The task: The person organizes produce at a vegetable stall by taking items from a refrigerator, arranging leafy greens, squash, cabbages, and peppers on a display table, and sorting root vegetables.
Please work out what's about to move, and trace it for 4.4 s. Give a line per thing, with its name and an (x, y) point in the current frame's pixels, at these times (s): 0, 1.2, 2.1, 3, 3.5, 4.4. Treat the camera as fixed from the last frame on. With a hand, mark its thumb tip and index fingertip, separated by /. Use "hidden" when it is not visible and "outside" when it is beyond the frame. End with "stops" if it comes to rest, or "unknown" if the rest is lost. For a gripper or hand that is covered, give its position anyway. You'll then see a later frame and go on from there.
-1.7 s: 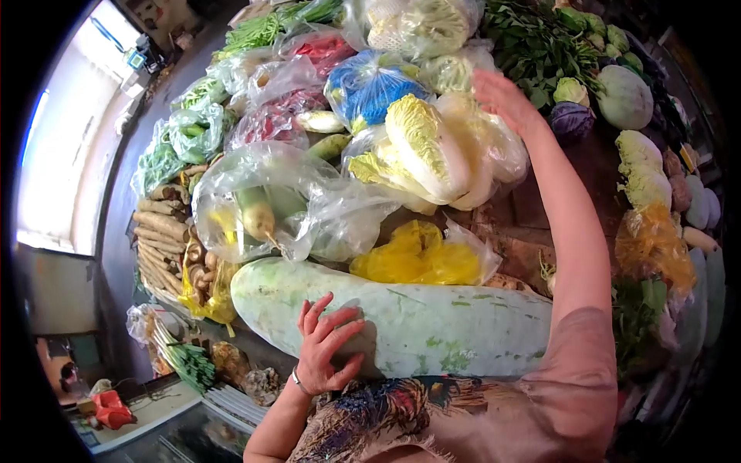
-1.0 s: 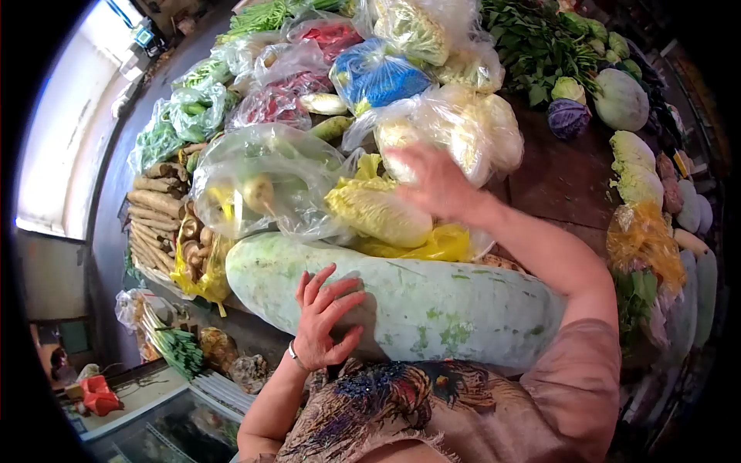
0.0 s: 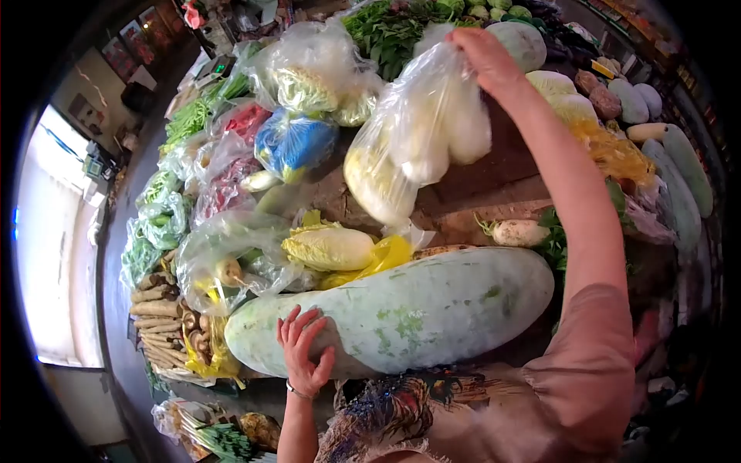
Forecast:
clear bag of napa cabbages: (419, 133) (505, 152) (496, 162) (519, 149) (506, 156) (452, 169)
right hand: (450, 40)/(445, 47) (495, 132)/(493, 99) (524, 133)/(518, 126) (551, 152)/(550, 142) (507, 212)/(500, 189) (414, 229)/(421, 222)

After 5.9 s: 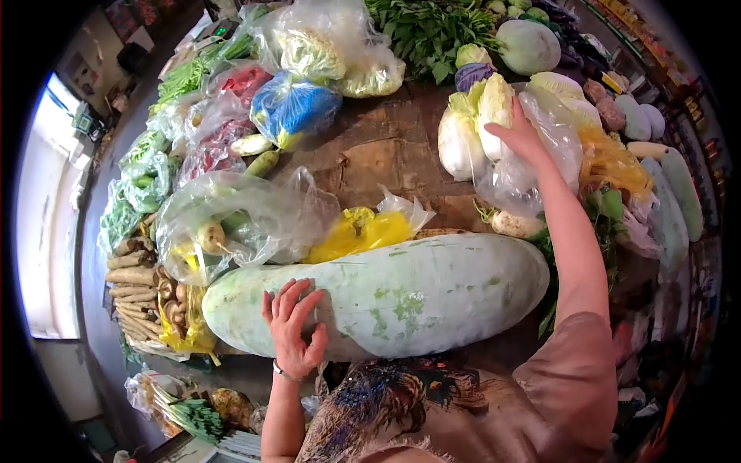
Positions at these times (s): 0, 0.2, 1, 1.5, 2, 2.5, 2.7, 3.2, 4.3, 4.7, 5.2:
clear bag with blue mesh sack of corn: (294, 109) (294, 109) (294, 109) (294, 109) (284, 109) (283, 119) (283, 120) (283, 122) (281, 147) (289, 152) (295, 145)
clear bag of cauliflower: (330, 49) (330, 49) (330, 49) (330, 49) (330, 49) (330, 49) (330, 49) (330, 49) (302, 57) stops
right hand: (490, 129)/(517, 96) (488, 128)/(516, 96) (484, 136)/(486, 91) (345, 122)/(350, 89) (308, 115)/(323, 102) (285, 104)/(292, 92) (286, 109)/(289, 96) (282, 109)/(287, 104) (284, 88)/(279, 83) (308, 217)/(301, 207) (334, 127)/(337, 122)

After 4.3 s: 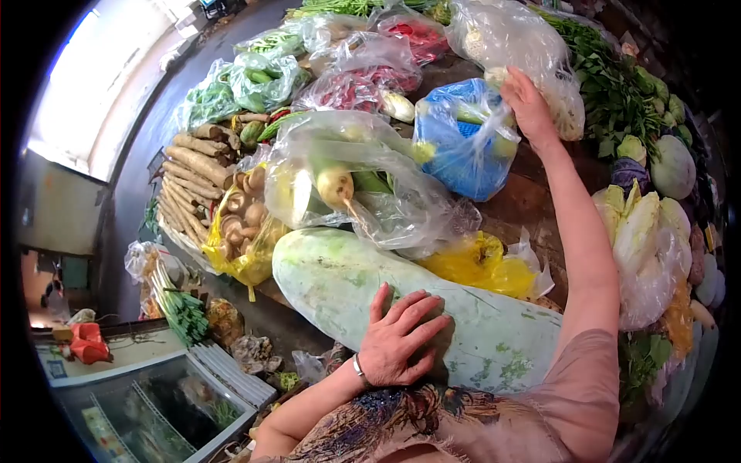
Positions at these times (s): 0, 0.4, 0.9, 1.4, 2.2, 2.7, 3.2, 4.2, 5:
clear bag with blue mesh sack of corn: (465, 139) (464, 146) (468, 140) (475, 160) (473, 161) (473, 161) (476, 161) (471, 134) (473, 130)
clear bag of cauliflower: (518, 60) (521, 66) (521, 66) (521, 66) (511, 71) (493, 57) stops
left hand: (431, 347)/(444, 320) (431, 346)/(445, 321) (431, 352)/(447, 319) (431, 351)/(449, 318) (436, 337)/(445, 317) (435, 346)/(445, 318) (432, 350)/(446, 318) (426, 356)/(439, 323) (297, 230)/(257, 187)
right hand: (503, 85)/(496, 74) (452, 223)/(447, 208) (518, 151)/(522, 147) (535, 187)/(535, 201) (493, 67)/(493, 65) (496, 161)/(500, 136) (467, 221)/(455, 174) (499, 204)/(481, 159) (437, 216)/(428, 206)

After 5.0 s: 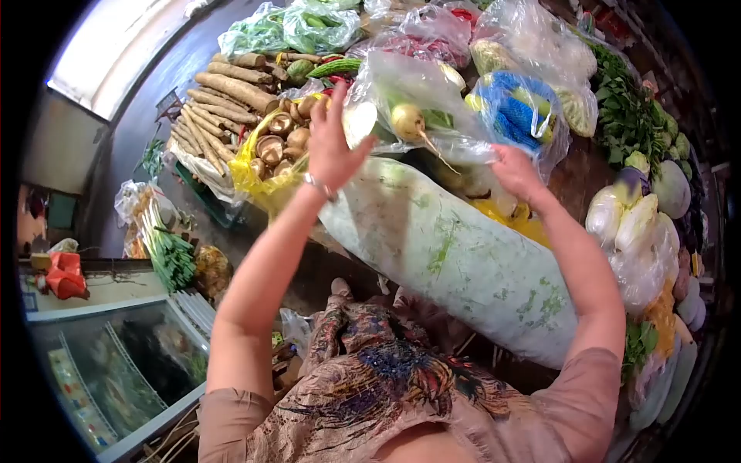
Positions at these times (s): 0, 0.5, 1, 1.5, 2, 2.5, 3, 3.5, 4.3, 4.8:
clear bag of green radishes: (417, 113) (528, 169) (517, 171) (526, 178) (504, 181) (511, 173) stops
left hand: (373, 141)/(351, 88) (454, 159)/(469, 147) (512, 212)/(541, 206) (441, 180)/(457, 142) (425, 171)/(439, 155) (397, 203)/(420, 173) (280, 315)/(282, 304) (273, 365)/(274, 360) (226, 359)/(228, 354) (207, 348)/(209, 344)
right hand: (492, 163)/(483, 155) (602, 191)/(597, 196) (570, 210)/(567, 184) (549, 179)/(546, 162) (566, 192)/(555, 180) (610, 279)/(609, 251) (441, 360)/(444, 347) (409, 321)/(411, 309) (275, 289)/(276, 279) (208, 241)/(206, 233)

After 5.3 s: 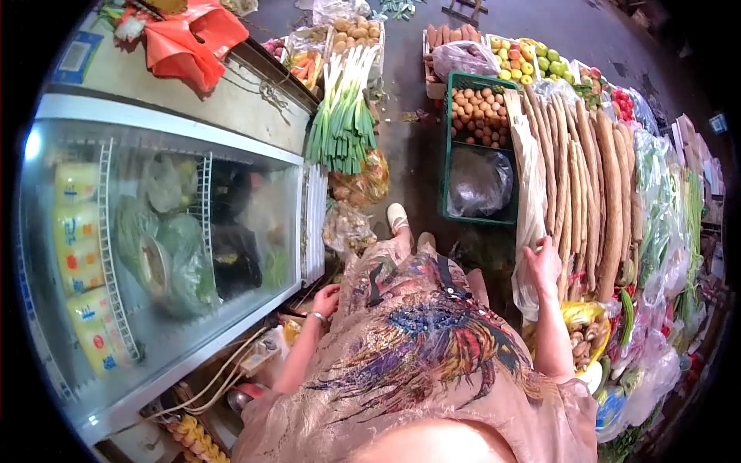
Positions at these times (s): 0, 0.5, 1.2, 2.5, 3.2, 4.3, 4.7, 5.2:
left hand: (340, 290)/(341, 283) (315, 232)/(315, 226) (318, 223)/(320, 217) (347, 108)/(348, 108) (336, 107)/(338, 107) (343, 88)/(345, 88) (334, 90)/(336, 92) (334, 72)/(335, 74)
right hand: (527, 250)/(541, 245) (537, 247)/(542, 244) (537, 246)/(542, 242) (500, 147)/(499, 158) (481, 124)/(482, 134) (478, 105)/(478, 111) (472, 97)/(471, 102) (466, 50)/(466, 56)

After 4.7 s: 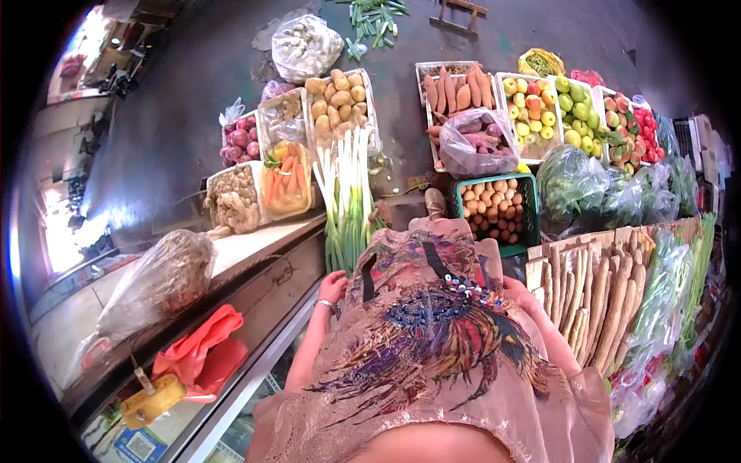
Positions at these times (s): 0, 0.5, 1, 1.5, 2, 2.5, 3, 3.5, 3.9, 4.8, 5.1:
small wooden folding stool: (460, 17) (460, 17) (460, 17) (460, 17) (460, 17) (460, 17) (460, 17) (460, 17) (460, 17) (453, 6) (409, 6)
left hand: (346, 278)/(347, 271) (338, 251)/(338, 244) (326, 199)/(326, 195) (326, 177)/(329, 175) (335, 77)/(339, 85) (330, 55)/(330, 58) (297, 16)/(297, 18) outside (373, 6)/(378, 6) (372, 23)/(371, 25) (374, 25)/(372, 27)
right hand: (491, 290)/(491, 280) (492, 240)/(490, 232) (472, 164)/(472, 162) (432, 87)/(436, 91) (429, 51)/(429, 58) (410, 15)/(412, 20) outside outside outside (433, 7)/(434, 8) (375, 6)/(375, 8)

